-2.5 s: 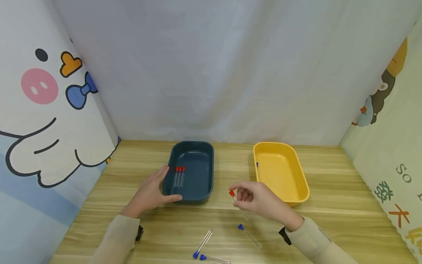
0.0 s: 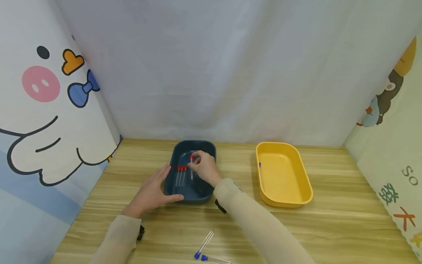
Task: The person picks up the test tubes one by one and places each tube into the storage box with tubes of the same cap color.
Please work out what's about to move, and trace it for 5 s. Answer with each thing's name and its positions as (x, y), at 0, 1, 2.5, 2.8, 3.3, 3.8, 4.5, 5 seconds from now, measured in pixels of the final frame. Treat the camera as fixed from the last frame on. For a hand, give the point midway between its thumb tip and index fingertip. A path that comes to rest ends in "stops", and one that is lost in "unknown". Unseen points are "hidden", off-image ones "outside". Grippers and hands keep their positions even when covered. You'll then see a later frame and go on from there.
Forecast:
red-capped test tube: (192, 167) (185, 176) (189, 177) stops
right hand: (189, 158) (188, 165) (197, 156) (204, 153) (220, 148) (239, 147) (275, 148) (298, 156)

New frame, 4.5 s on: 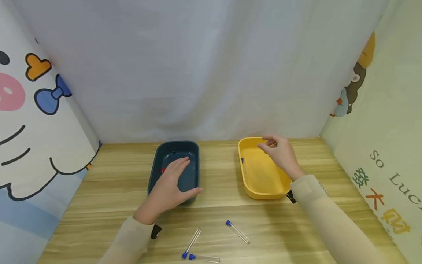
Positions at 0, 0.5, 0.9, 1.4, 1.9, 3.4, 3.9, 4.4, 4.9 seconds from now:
blue-capped test tube: (237, 232) (237, 232) (237, 232) (237, 232) (237, 232) (235, 231) (235, 228) (237, 218) (238, 201)
left hand: (194, 172) (212, 180) (229, 195) (232, 210) (237, 224) (237, 223) (233, 223) (236, 216) (237, 199)
right hand: (255, 141) (277, 147) (276, 155) stops

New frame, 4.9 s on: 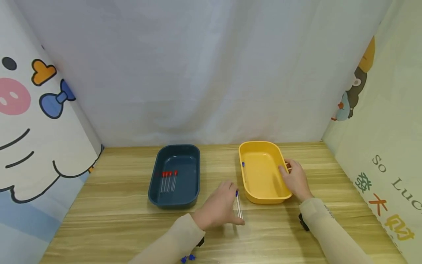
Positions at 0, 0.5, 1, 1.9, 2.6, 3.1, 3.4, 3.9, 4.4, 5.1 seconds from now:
blue-capped test tube: (239, 205) (241, 187) (248, 176) (250, 169) (250, 168) (249, 169) (250, 170) (249, 172) stops
left hand: (237, 202) (241, 186) (247, 174) (249, 168) (248, 166) (248, 167) (249, 168) (249, 168) (251, 163) (249, 159)

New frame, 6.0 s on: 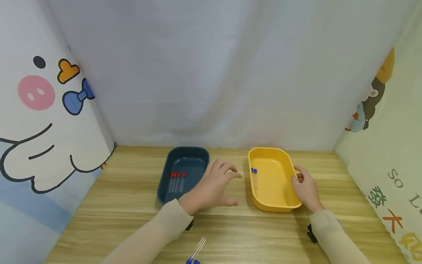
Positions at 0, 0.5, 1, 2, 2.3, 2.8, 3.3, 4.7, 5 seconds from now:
blue-capped test tube: (196, 251) (196, 251) (196, 251) (196, 251) (197, 248) (200, 236) (205, 232) (219, 232) (218, 233)
left hand: (236, 187) (219, 210) (209, 229) (201, 250) (197, 248) (201, 234) (207, 226) (215, 227) (217, 225)

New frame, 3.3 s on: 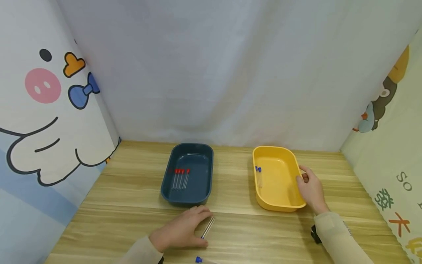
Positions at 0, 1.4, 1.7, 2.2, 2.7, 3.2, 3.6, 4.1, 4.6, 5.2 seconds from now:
blue-capped test tube: (207, 229) (221, 229) (221, 230) (221, 227) (229, 231) (236, 232) (241, 223) (250, 196) (262, 183) (270, 175)
left hand: (210, 223) (218, 224) (220, 222) (219, 218) (227, 223) (235, 223) (239, 212) (248, 191) (258, 179) (267, 171)

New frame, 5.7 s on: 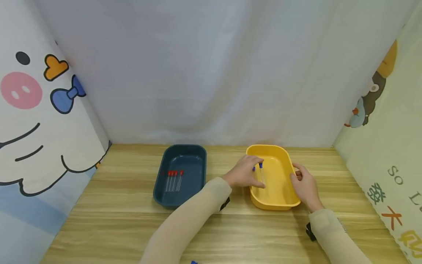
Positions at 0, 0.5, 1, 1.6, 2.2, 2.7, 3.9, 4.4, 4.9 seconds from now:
left hand: (259, 170) (258, 169) (258, 172) (257, 173) (257, 173) (256, 172) (252, 166) (242, 173) (231, 192)

